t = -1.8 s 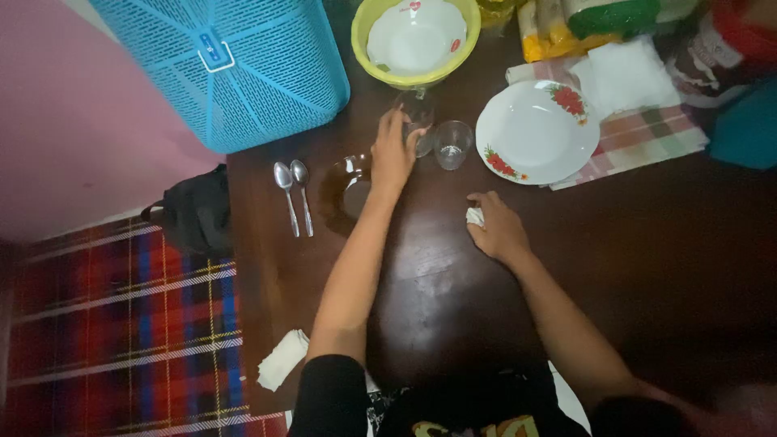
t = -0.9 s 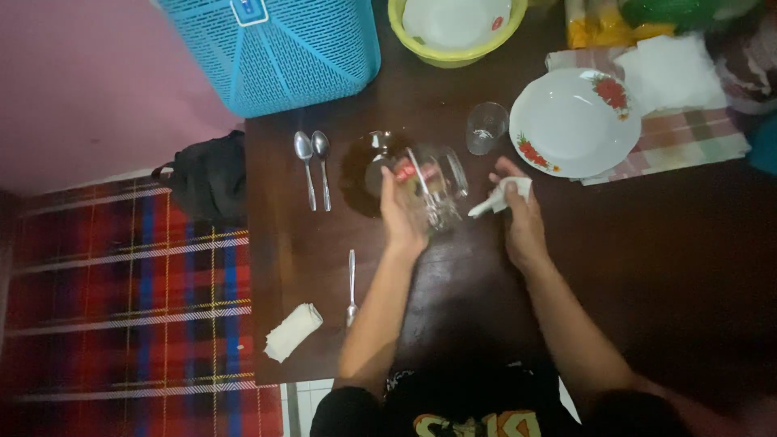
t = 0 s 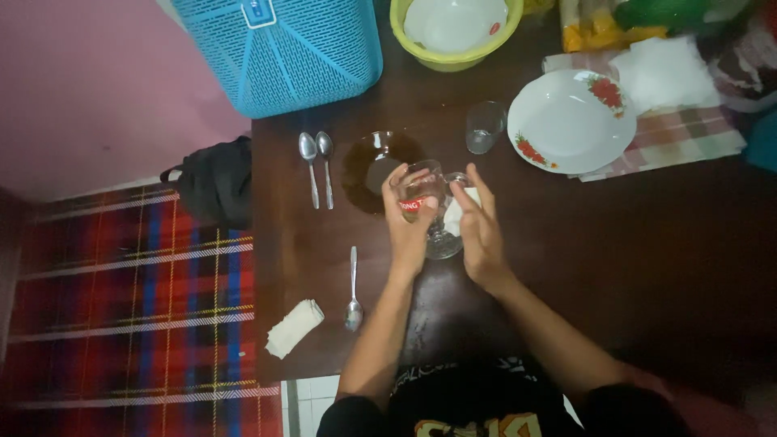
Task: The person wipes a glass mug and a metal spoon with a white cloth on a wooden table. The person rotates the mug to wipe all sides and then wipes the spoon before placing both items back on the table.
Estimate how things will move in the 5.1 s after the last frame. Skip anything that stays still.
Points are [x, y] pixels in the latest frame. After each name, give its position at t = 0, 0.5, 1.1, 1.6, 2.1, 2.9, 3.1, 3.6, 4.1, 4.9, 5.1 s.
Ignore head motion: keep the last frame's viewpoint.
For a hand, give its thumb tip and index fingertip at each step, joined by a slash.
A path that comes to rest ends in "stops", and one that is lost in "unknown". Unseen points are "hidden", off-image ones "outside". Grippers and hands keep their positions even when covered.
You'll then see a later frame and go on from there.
glass mug with red label: [430, 209] [424, 207] [433, 199] [439, 190] [456, 180] [423, 167] [442, 173] [433, 171] [426, 170] [434, 173] [434, 176]
white wiping cloth: [460, 210] [461, 197] [469, 189] [472, 168] [487, 155] [465, 169] [480, 166] [471, 168] [463, 164] [469, 171] [470, 172]
left hand: [437, 195]/[404, 164] [443, 207]/[401, 160] [451, 193]/[413, 148] [457, 185]/[421, 140] [483, 187]/[434, 137] [437, 162]/[384, 131] [465, 174]/[414, 131] [452, 170]/[401, 132] [441, 163]/[390, 133] [459, 176]/[409, 130] [455, 177]/[409, 131]
right hand: [466, 219]/[454, 184] [464, 204]/[459, 185] [485, 184]/[468, 186] [483, 153]/[470, 166] [501, 141]/[489, 149] [464, 177]/[480, 163] [483, 165]/[497, 157] [472, 164]/[480, 143] [461, 168]/[464, 139] [474, 170]/[473, 168] [472, 169]/[471, 167]

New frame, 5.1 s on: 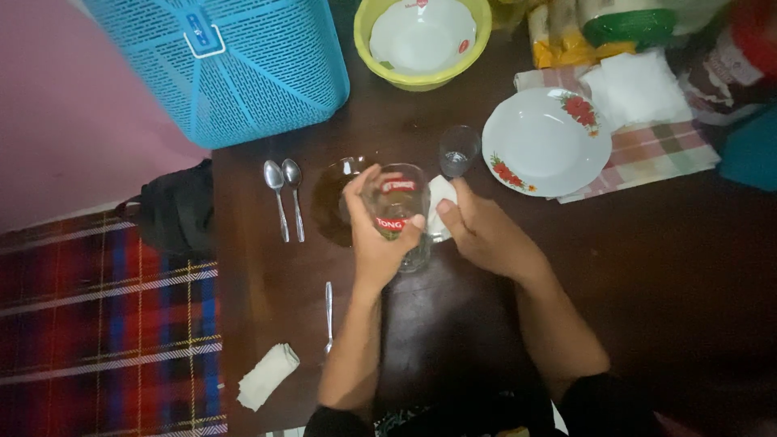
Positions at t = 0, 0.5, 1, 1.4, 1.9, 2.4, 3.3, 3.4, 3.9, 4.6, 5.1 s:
glass mug with red label: [402, 214] [379, 208] [425, 209] [414, 225] [435, 233] [429, 217] [450, 187] [442, 189] [408, 212] [436, 220] [411, 227]
white wiping cloth: [441, 204] [415, 202] [463, 179] [482, 179] [455, 168] [424, 152] [439, 230] [433, 231] [409, 238] [412, 244] [379, 225]
left hand: [423, 215]/[374, 168] [379, 192]/[341, 170] [447, 226]/[394, 160] [404, 210]/[415, 179] [444, 254]/[437, 190] [452, 232]/[408, 169] [441, 220]/[412, 168] [449, 228]/[404, 170] [446, 226]/[356, 184] [425, 235]/[428, 194] [396, 257]/[378, 165]
right hand: [442, 203]/[442, 198] [415, 209]/[423, 204] [473, 174]/[464, 180] [503, 159]/[472, 169] [470, 165]/[454, 168] [465, 183]/[463, 204] [491, 173]/[503, 207] [482, 181]/[498, 211] [441, 204]/[450, 230] [472, 190]/[496, 217] [440, 212]/[457, 239]

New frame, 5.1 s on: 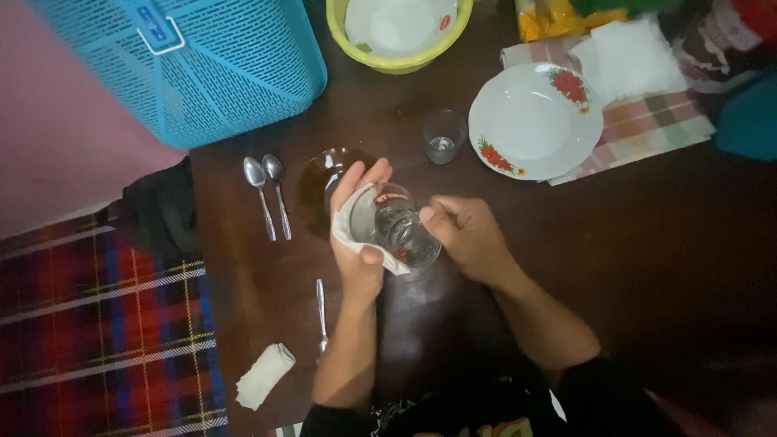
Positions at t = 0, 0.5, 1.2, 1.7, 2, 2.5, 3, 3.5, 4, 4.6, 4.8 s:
glass mug with red label: [396, 226] [409, 207] [415, 209] [400, 234] [422, 210] [404, 225] [399, 224] [424, 207] [395, 227] [398, 228] [416, 225]
white wiping cloth: [358, 231] [396, 238] [395, 238] [363, 240] [399, 240] [372, 240] [370, 241] [400, 242] [359, 241] [366, 243] [387, 249]
left hand: [375, 267]/[355, 164] [441, 253]/[393, 168] [442, 263]/[410, 186] [367, 274]/[398, 175] [443, 265]/[417, 188] [412, 266]/[389, 165] [418, 261]/[376, 166] [448, 265]/[423, 188] [357, 267]/[391, 164] [394, 267]/[377, 157] [404, 255]/[419, 192]
right hand: [425, 208]/[444, 236] [448, 189]/[457, 220] [456, 185]/[469, 213] [432, 207]/[448, 232] [462, 184]/[474, 214] [435, 205]/[455, 234] [427, 205]/[444, 236] [466, 182]/[483, 211] [432, 207]/[451, 234] [433, 203]/[447, 235] [453, 188]/[474, 219]

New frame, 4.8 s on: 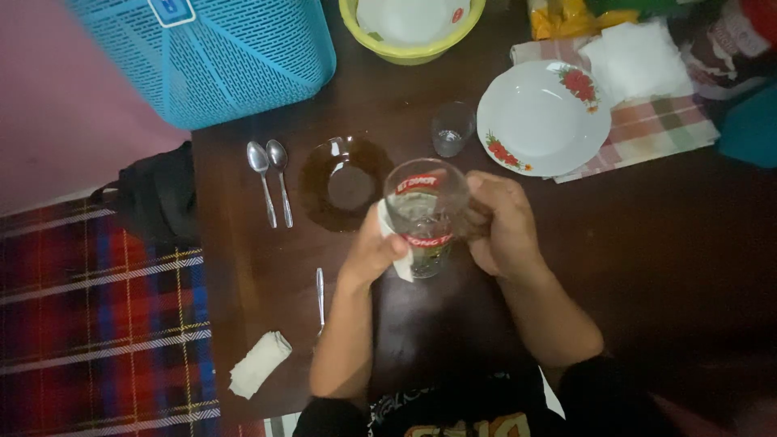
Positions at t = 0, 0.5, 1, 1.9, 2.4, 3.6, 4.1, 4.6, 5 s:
glass mug with red label: [426, 216] [406, 208] [431, 225] [447, 172] [461, 180] [390, 207] [370, 197] [376, 193] [394, 182]
white wiping cloth: [396, 239] [391, 240] [392, 243] [390, 212] [405, 225] [376, 233] [365, 216] [393, 221] [406, 205]
left hand: [414, 246]/[429, 184] [445, 250]/[376, 153] [386, 229]/[424, 203] [453, 220]/[358, 163] [390, 199]/[410, 172] [411, 241]/[336, 173] [367, 289]/[324, 196] [398, 281]/[361, 207] [403, 230]/[384, 188]
right hand: [466, 180]/[485, 212] [446, 194]/[457, 225] [476, 191]/[484, 219] [506, 153]/[504, 197] [520, 175]/[524, 215] [430, 211]/[444, 240] [390, 244]/[401, 238] [399, 234]/[398, 211] [412, 212]/[419, 203]

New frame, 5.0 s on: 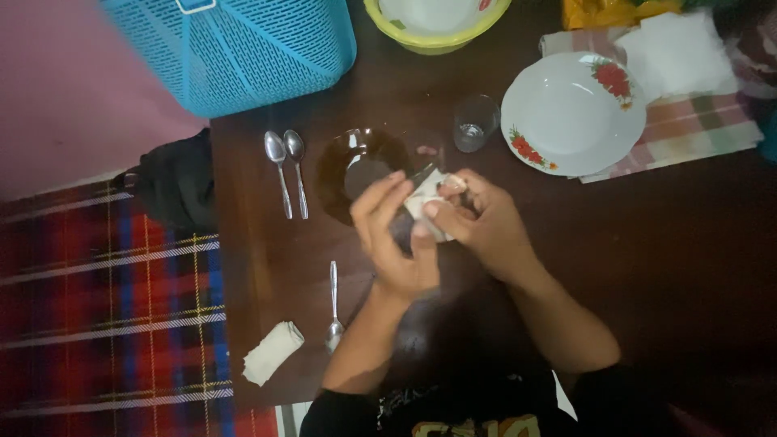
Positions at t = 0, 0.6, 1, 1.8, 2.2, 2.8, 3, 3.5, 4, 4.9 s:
glass mug with red label: [415, 177] [429, 167] [447, 171] [486, 145] [492, 130] [485, 136] [492, 130] [479, 147] [456, 198] [486, 164]
white wiping cloth: [426, 202] [407, 190] [405, 187] [445, 170] [461, 185] [440, 189] [444, 188] [416, 181] [396, 177] [386, 165]
left hand: [425, 229]/[407, 184] [370, 184]/[373, 187] [359, 188]/[357, 183] [386, 183]/[388, 177] [443, 202]/[434, 181] [387, 179]/[383, 173] [411, 188]/[398, 166] [372, 178]/[372, 182] [333, 179]/[334, 176] [394, 206]/[386, 208]
right hand: [432, 209]/[440, 200] [433, 207]/[449, 202] [453, 191]/[470, 197] [500, 158]/[507, 174] [512, 158]/[518, 174] [499, 157]/[503, 173] [507, 151]/[510, 169] [490, 150]/[493, 163] [446, 196]/[460, 206] [529, 153]/[532, 184]

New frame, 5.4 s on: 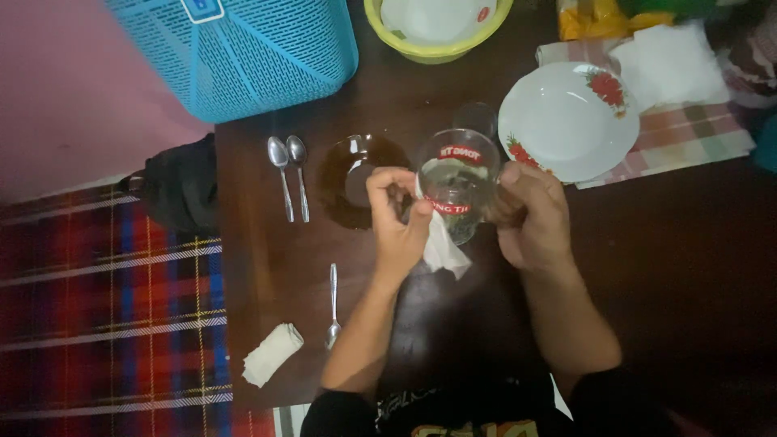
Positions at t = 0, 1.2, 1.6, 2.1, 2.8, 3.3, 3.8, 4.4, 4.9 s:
glass mug with red label: [458, 183] [408, 270] [410, 266] [402, 273] [411, 287] [412, 292] [415, 291] [433, 259] [430, 282]
white wiping cloth: [442, 243] [416, 293] [412, 298] [408, 303] [413, 324] [400, 318] [396, 299] [406, 297] [387, 286]
left hand: [430, 202]/[409, 175] [452, 320]/[403, 247] [432, 305]/[378, 238] [437, 313]/[384, 248] [430, 347]/[414, 268] [425, 333]/[412, 267] [392, 301]/[400, 274] [381, 256]/[409, 253] [362, 293]/[381, 268]
right hand: [506, 175]/[514, 201] [445, 267]/[470, 291] [446, 271]/[461, 285] [437, 284]/[447, 298] [446, 283]/[468, 302] [446, 287]/[467, 305] [448, 295]/[469, 312] [461, 275]/[467, 302] [460, 307]/[461, 340]

